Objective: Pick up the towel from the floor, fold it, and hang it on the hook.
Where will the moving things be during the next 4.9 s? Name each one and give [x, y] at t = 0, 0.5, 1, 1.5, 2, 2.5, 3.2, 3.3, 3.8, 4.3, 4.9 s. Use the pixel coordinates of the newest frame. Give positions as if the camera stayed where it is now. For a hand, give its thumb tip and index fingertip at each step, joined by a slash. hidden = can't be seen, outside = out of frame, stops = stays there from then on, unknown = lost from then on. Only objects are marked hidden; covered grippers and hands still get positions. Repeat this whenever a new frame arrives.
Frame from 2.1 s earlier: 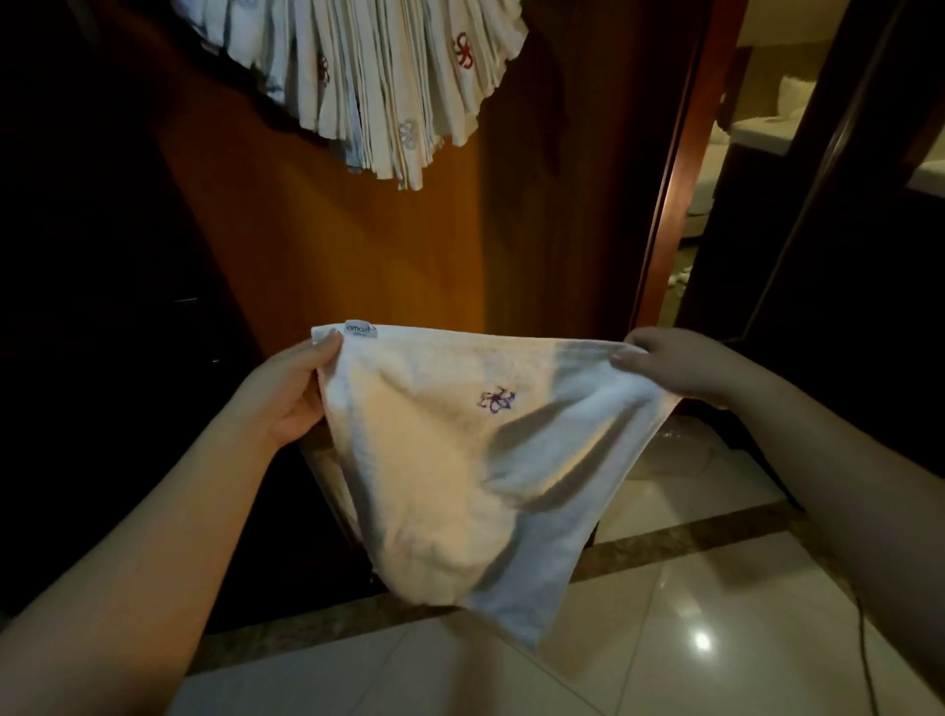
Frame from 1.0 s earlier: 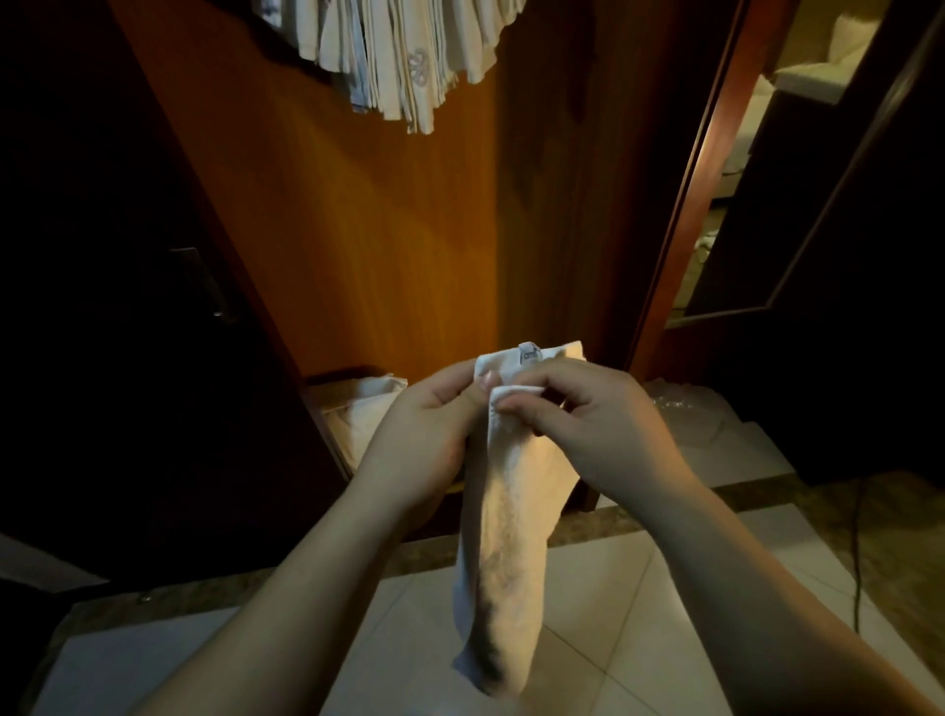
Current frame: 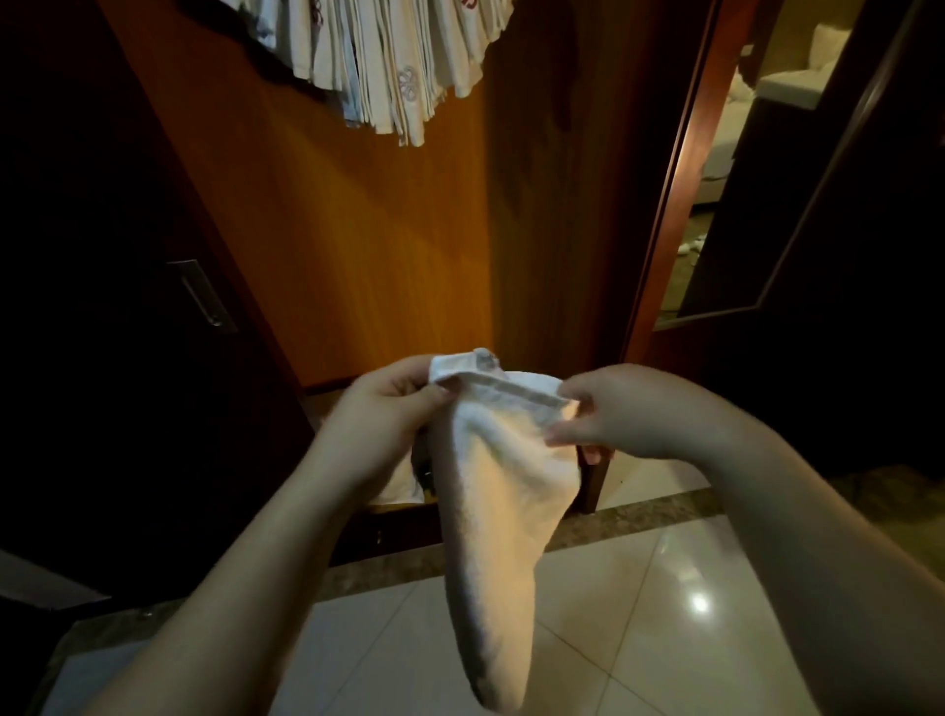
white towel with purple logo: [499, 509] [472, 465] [477, 441] [485, 474] [464, 464] [481, 488] [470, 487] [474, 484] [498, 441] [495, 421] [442, 371]
left hand: [448, 383]/[474, 366] [372, 353]/[386, 344] [357, 338]/[385, 316] [365, 340]/[399, 315] [364, 377]/[413, 364] [396, 375]/[424, 371] [422, 399]/[495, 386] [418, 395]/[506, 391] [480, 348]/[474, 309] [467, 232]/[472, 213] [404, 140]/[386, 141]
right hand: [533, 437]/[556, 436] [572, 356]/[576, 320] [602, 298]/[576, 289] [563, 337]/[537, 317] [563, 339]/[516, 332] [539, 359]/[521, 386] [455, 433]/[453, 369] [459, 434]/[460, 372] [501, 282]/[473, 283] [568, 316]/[498, 339] [467, 397]/[503, 354]

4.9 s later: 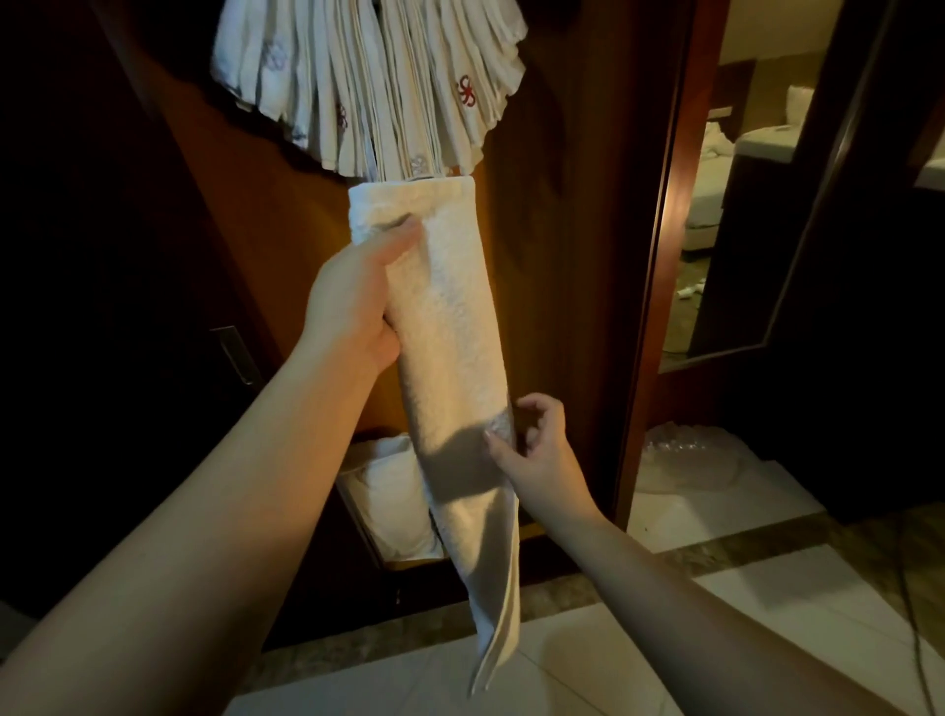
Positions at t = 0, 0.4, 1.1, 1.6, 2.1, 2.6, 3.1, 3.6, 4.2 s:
white towel with purple logo: [458, 413] [459, 415] [469, 408] [464, 408] [462, 403] [506, 460] [576, 289] [570, 238] [594, 173]
left hand: [422, 225]/[406, 225] [421, 227]/[413, 217] [418, 211]/[413, 208] [405, 193]/[417, 188] [397, 145]/[404, 151] [427, 249]/[433, 284] [555, 380]/[526, 340] [479, 330]/[474, 320] [365, 288]/[365, 284]
right hand: [482, 437]/[512, 397] [482, 443]/[487, 433] [523, 419]/[512, 429] [485, 485]/[480, 470] [496, 527]/[477, 506] [519, 399]/[486, 416] [557, 272]/[522, 314] [582, 197]/[572, 265] [651, 110]/[647, 140]

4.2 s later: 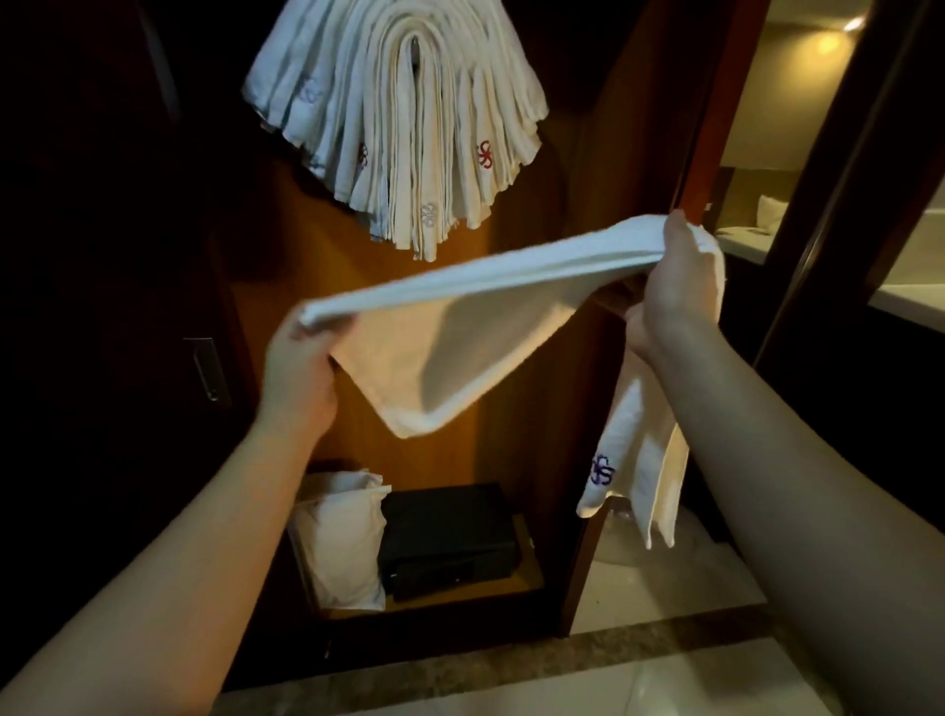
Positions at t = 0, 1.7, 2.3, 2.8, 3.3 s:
white towel with purple logo: [605, 258] [556, 291] [532, 228] [514, 198] [447, 172]
left hand: [365, 328]/[364, 323] [417, 478]/[416, 451] [466, 345]/[514, 352] [422, 236]/[470, 235] [377, 152]/[391, 158]
right hand: [664, 212]/[657, 237] [589, 253]/[575, 277] [500, 211]/[470, 275] [489, 175]/[465, 258] [539, 168]/[503, 207]

